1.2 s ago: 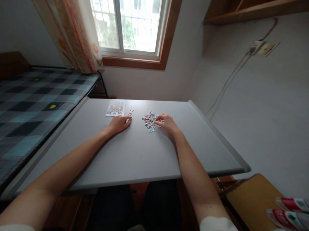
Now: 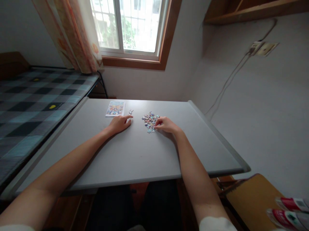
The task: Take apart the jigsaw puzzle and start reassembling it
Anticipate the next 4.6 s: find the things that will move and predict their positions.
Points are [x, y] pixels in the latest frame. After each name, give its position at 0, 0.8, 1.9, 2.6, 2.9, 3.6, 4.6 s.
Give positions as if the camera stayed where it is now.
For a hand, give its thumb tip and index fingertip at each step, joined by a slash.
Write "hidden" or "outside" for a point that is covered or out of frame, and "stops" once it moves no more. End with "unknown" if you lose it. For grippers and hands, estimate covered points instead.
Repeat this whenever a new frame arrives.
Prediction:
pale blue-white jigsaw piece: [155, 129] [144, 125] stops
left hand: [131, 121]/[132, 118] [142, 128]/[143, 122] [141, 125]/[141, 123] [139, 125]/[140, 123] stops
right hand: [155, 128]/[156, 127] [145, 125]/[146, 125] stops

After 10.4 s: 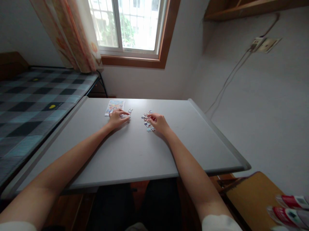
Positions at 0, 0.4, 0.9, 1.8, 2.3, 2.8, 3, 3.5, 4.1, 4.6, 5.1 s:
yellow-green jigsaw piece: hidden hidden hidden hidden [160, 120] [160, 120] [160, 120] hidden hidden [159, 118] [166, 114]
left hand: [129, 117]/[129, 115] [128, 119]/[130, 116] [131, 120]/[131, 119] [120, 112]/[123, 121] [122, 111]/[124, 108] [119, 113]/[122, 107] [120, 113]/[123, 111] [122, 113]/[125, 113] stops
right hand: [149, 119]/[146, 118] [150, 118]/[147, 118] [156, 116]/[153, 115] [161, 113]/[159, 113] [169, 111]/[168, 108] unknown

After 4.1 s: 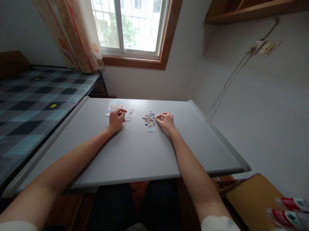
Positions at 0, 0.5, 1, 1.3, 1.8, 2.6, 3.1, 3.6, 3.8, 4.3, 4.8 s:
yellow-green jigsaw piece: hidden [160, 119] [167, 115] [169, 118] stops
dark red patterned jigsaw piece: hidden hidden [164, 119] [164, 119] [164, 119] [163, 120] [163, 120] [159, 118] [147, 122] [141, 125] [141, 125]
left hand: [123, 114]/[127, 113] [123, 114]/[127, 113] [124, 114]/[127, 113] [124, 114]/[127, 114] [124, 114]/[127, 114] [124, 114]/[128, 114] [124, 114]/[127, 114] [129, 116]/[131, 115] [136, 122]/[137, 120] [140, 128]/[139, 123] [139, 126]/[139, 125]
right hand: [157, 119]/[156, 118] [160, 119]/[160, 119] [166, 113]/[166, 113] [170, 116]/[169, 116] [175, 116]/[173, 114] [164, 121]/[165, 120] [164, 121]/[165, 120] [157, 119]/[158, 117] [147, 123]/[148, 121] [142, 126]/[142, 124] [143, 126]/[142, 123]

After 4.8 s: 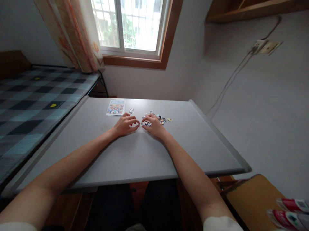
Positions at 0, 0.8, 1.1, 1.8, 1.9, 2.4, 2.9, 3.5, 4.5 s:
dark red patterned jigsaw piece: [141, 125] [140, 125] [140, 125] [139, 120] [139, 120] [139, 120] [138, 121] [138, 121] [132, 120]
left hand: [139, 126]/[139, 124] [137, 127]/[141, 125] [138, 126]/[141, 125] [138, 123]/[138, 119] [138, 124]/[138, 119] [138, 123]/[137, 119] [138, 124]/[137, 120] [139, 124]/[138, 119] [132, 119]/[132, 117]

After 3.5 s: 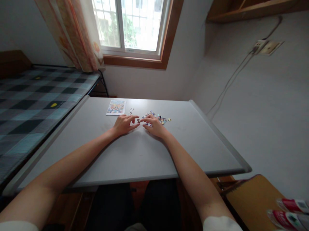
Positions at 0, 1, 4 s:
dark red patterned jigsaw piece: [139, 121] [132, 119] hidden
left hand: [139, 124]/[138, 119] [133, 119]/[132, 117] [130, 118]/[131, 117]
right hand: [144, 125]/[139, 121] [144, 124]/[141, 121] [166, 120]/[166, 117]

